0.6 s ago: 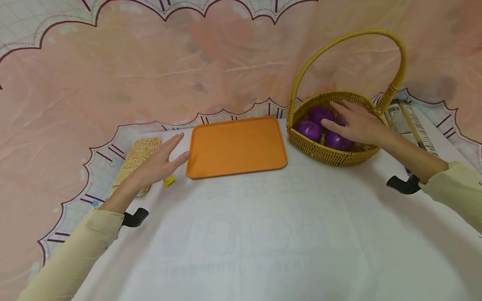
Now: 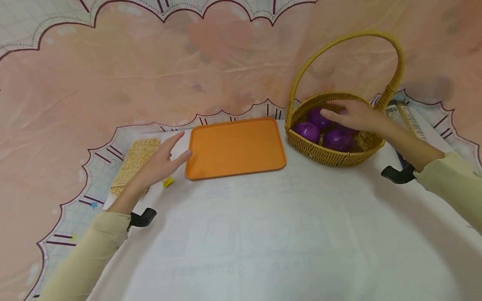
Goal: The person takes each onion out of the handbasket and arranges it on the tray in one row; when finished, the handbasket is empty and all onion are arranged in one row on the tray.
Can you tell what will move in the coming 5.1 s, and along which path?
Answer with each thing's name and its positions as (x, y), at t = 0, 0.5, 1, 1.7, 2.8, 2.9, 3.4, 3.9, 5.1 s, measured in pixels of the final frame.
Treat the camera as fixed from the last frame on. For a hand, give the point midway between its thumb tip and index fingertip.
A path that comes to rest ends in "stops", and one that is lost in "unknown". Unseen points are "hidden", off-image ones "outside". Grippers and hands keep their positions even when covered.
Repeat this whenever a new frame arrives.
left hand: (182, 142) (179, 147) (184, 149) (189, 155) (193, 160) (193, 162) stops
right hand: (318, 106) (321, 93) (318, 88) (317, 92) (309, 100) (309, 102) (306, 105) (304, 111) (301, 112)

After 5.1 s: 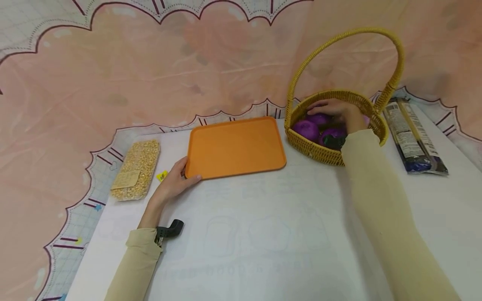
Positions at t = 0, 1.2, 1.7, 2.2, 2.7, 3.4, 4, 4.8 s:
purple onion: (319, 118) (320, 108) (316, 92) (311, 96) (309, 103) (297, 126) (271, 145) (248, 148)
right hand: (301, 111) (301, 98) (300, 82) (294, 89) (292, 96) (282, 118) (258, 136) (239, 139)

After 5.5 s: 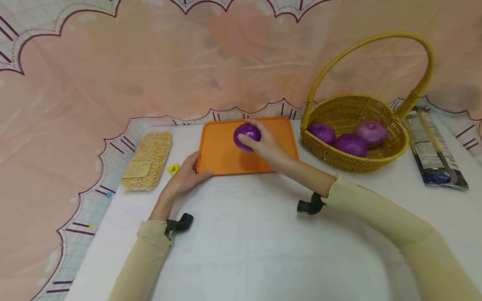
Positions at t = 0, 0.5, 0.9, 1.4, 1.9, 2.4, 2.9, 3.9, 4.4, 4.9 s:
purple onion: (247, 137) (234, 119) (224, 119) (219, 122) (217, 125) (217, 126) (216, 127) (219, 128) stops
right hand: (237, 128) (223, 111) (215, 113) (209, 118) (208, 119) (207, 120) (206, 120) (209, 120) (213, 118) (215, 111)

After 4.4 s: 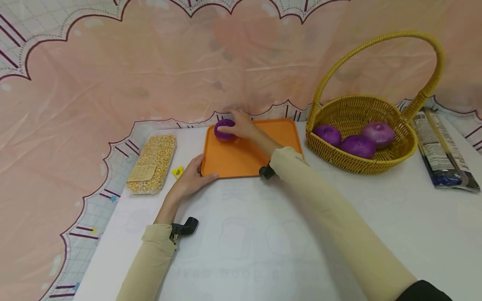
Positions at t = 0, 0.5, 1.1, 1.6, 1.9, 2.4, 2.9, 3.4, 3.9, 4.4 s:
right hand: (217, 120) (220, 113) (220, 118) (239, 144) (267, 150) (300, 138) (315, 122) (313, 117) (315, 119) (315, 126)

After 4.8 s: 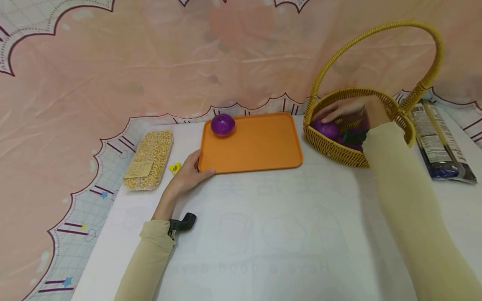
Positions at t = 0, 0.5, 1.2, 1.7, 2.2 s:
purple onion: (325, 130) (327, 129) (329, 119) (330, 107) hidden
right hand: (310, 121) (311, 124) (314, 109) (316, 95) unknown

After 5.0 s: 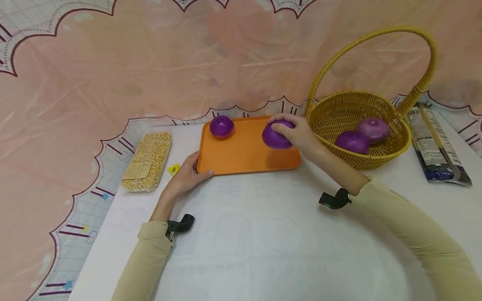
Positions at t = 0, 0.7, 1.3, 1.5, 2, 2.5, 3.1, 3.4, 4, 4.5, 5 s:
purple onion: (279, 135) (262, 140) (257, 126) (255, 123) (251, 120) (246, 121) (239, 123) stops
right hand: (264, 124) (246, 132) (243, 117) (242, 115) (240, 111) (234, 113) (229, 115) stops

